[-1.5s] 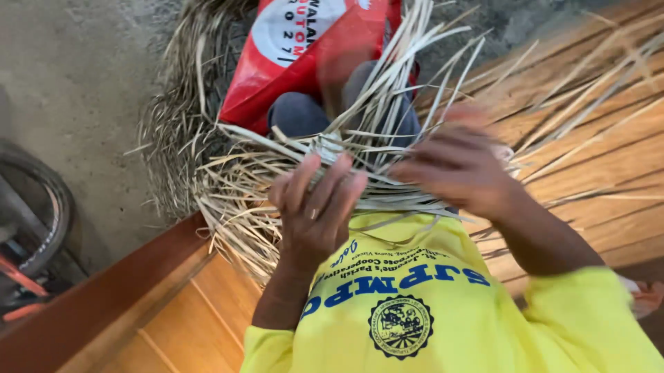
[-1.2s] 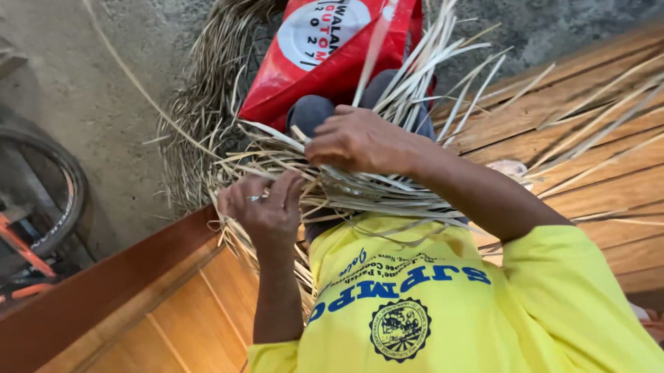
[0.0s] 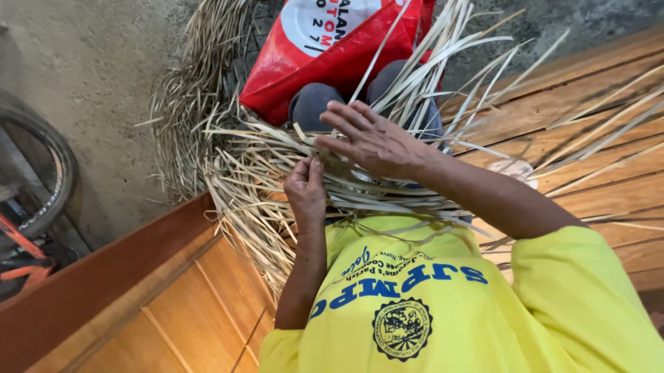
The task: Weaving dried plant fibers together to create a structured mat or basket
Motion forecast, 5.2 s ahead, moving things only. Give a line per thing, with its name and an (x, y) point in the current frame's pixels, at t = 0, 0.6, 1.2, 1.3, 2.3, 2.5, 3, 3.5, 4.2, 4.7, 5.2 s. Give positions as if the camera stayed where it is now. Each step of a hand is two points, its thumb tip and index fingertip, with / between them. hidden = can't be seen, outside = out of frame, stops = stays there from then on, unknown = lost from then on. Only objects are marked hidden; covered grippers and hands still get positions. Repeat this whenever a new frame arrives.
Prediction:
partly woven straw piece with long loose ends: (348, 171) (340, 169) (339, 171) (341, 170) (351, 166) (353, 164) (352, 162) (352, 165) (351, 162) (352, 171) (382, 156)
single dried leaf strip: (254, 137) (315, 86) hidden hidden hidden hidden hidden hidden hidden hidden hidden
left hand: (317, 161)/(323, 164) (320, 163)/(322, 161) (324, 163)/(325, 159) (321, 158)/(325, 157) (330, 160)/(328, 154) (326, 159)/(324, 157) (324, 155)/(327, 162) (317, 148)/(322, 145) (323, 157)/(325, 161) (324, 157)/(323, 163) (332, 159)/(329, 159)
right hand: (350, 152)/(316, 137) (328, 139)/(321, 125) (322, 158)/(315, 160) (325, 157)/(314, 159) (317, 152)/(321, 151) (319, 144)/(322, 139) (323, 154)/(328, 147) (325, 156)/(325, 157) (321, 136)/(338, 134) (332, 169)/(339, 168) (364, 193)/(339, 179)

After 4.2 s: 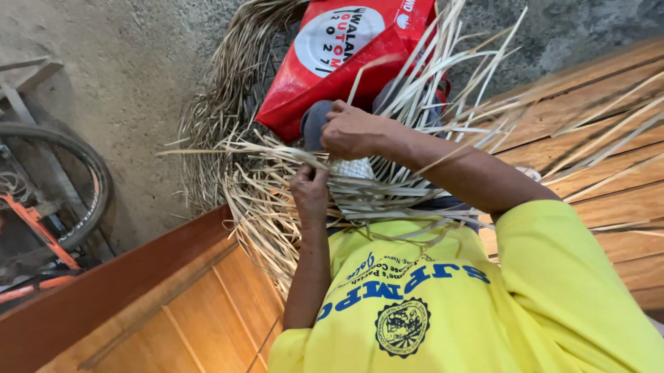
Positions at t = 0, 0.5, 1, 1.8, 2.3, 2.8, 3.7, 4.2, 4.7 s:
partly woven straw piece with long loose ends: (350, 170) (351, 178) (375, 164) (379, 167) (364, 168) (361, 178) (364, 178) stops
single dried leaf strip: hidden hidden hidden (630, 149) (621, 90) (315, 139) hidden hidden hidden
left hand: (326, 168)/(328, 171) (327, 168)/(327, 174) (336, 169)/(333, 170) (339, 162)/(335, 163) (290, 182)/(288, 180) (328, 170)/(324, 166) (334, 164)/(337, 169) (332, 168)/(329, 164) (333, 170)/(335, 170)
right hand: (323, 148)/(339, 145) (333, 178)/(340, 177) (364, 200)/(339, 187) (563, 191)/(569, 177) (607, 132)/(595, 131) (336, 162)/(344, 163) (335, 156)/(342, 152) (357, 167)/(333, 142) (343, 164)/(335, 146)

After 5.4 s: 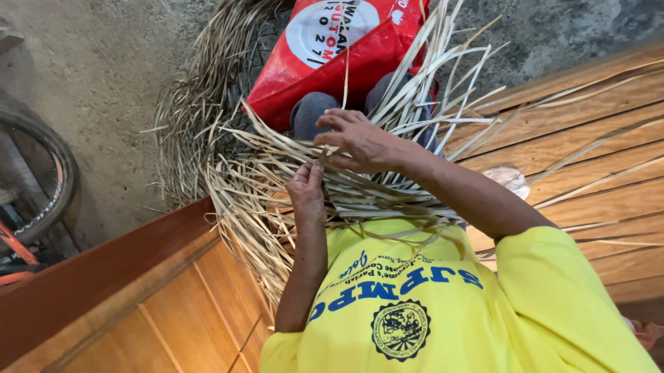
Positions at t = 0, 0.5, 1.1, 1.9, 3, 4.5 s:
partly woven straw piece with long loose ends: (349, 176) (350, 177) (353, 179) (352, 176) (341, 169) (340, 195)
left hand: (318, 162)/(322, 169) (319, 161)/(321, 163) (322, 169)/(326, 169) (321, 167)/(323, 166) (309, 165)/(313, 170) (260, 197)/(278, 181)
right hand: (334, 158)/(311, 141) (318, 159)/(308, 151) (318, 163)/(318, 159) (307, 159)/(311, 158) (348, 197)/(351, 194) (388, 226)/(362, 195)

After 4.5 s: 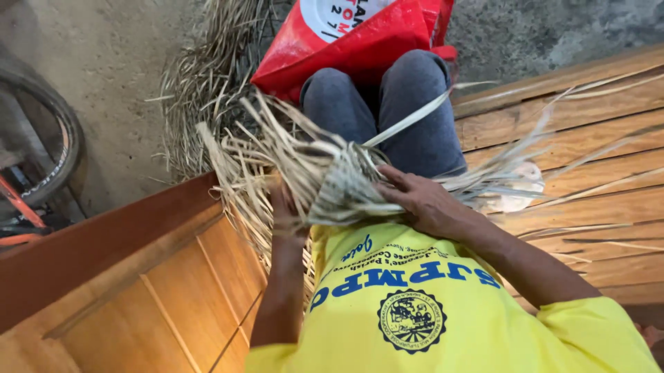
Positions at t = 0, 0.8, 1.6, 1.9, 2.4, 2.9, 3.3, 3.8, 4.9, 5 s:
partly woven straw piece with long loose ends: (348, 184) (365, 167) (372, 165) (365, 166) (365, 166) (362, 167) (365, 166) (365, 165) (360, 167) (360, 167)
left hand: (266, 183)/(284, 168) (273, 206)/(277, 197) (355, 162)/(340, 155) (335, 151)/(340, 160) (333, 165)/(328, 163) (327, 154)/(322, 150) (350, 162)/(345, 162) (351, 158)/(347, 156) (335, 169)/(327, 175) (335, 168)/(327, 174)
right hand: (395, 217)/(370, 184) (387, 203)/(376, 176) (401, 208)/(375, 177) (400, 208)/(382, 176) (401, 207)/(382, 174) (400, 203)/(379, 177) stops

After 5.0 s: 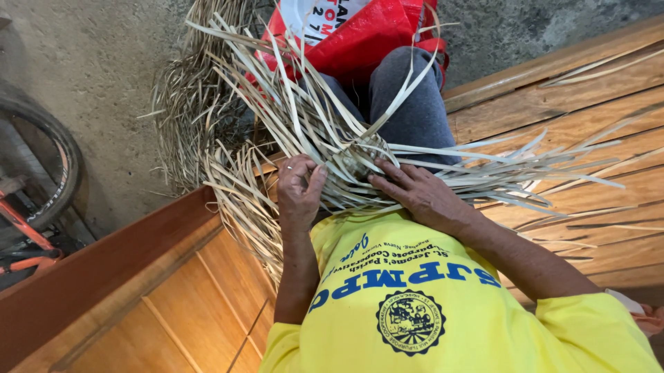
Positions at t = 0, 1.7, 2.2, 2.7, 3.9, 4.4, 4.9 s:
partly woven straw piece with long loose ends: (351, 166) (381, 151) (367, 160) (367, 160) (358, 162) (364, 157) (363, 157)
single dried leaf strip: hidden (619, 174) (647, 186) (467, 122) (307, 159) hidden hidden
left hand: (325, 168)/(318, 174) (340, 148)/(334, 160) (299, 164)/(295, 157) (381, 203)/(344, 163) (308, 160)/(299, 156) (336, 151)/(328, 153) (326, 152)/(330, 154)
right hand: (392, 196)/(367, 176) (549, 172)/(545, 171) outside (390, 201)/(395, 183) (343, 144)/(349, 142) (342, 136)/(350, 138) (346, 138)/(347, 141)

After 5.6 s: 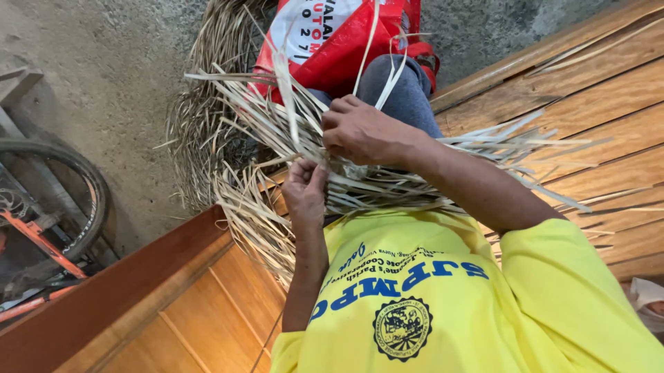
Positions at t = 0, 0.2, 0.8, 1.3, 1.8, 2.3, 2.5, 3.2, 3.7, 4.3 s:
partly woven straw piece with long loose ends: (353, 171) (350, 175) (345, 177) (343, 178) (341, 180) (344, 182) (345, 182) (349, 172) (351, 172) (348, 179)
right hand: (330, 148)/(332, 145) (331, 151)/(313, 145) (329, 160)/(303, 147) (339, 165)/(325, 166) (344, 180)/(332, 172) (332, 167)/(320, 163) (332, 167)/(318, 159) (323, 159)/(323, 157) (341, 154)/(325, 148) (333, 164)/(347, 159)

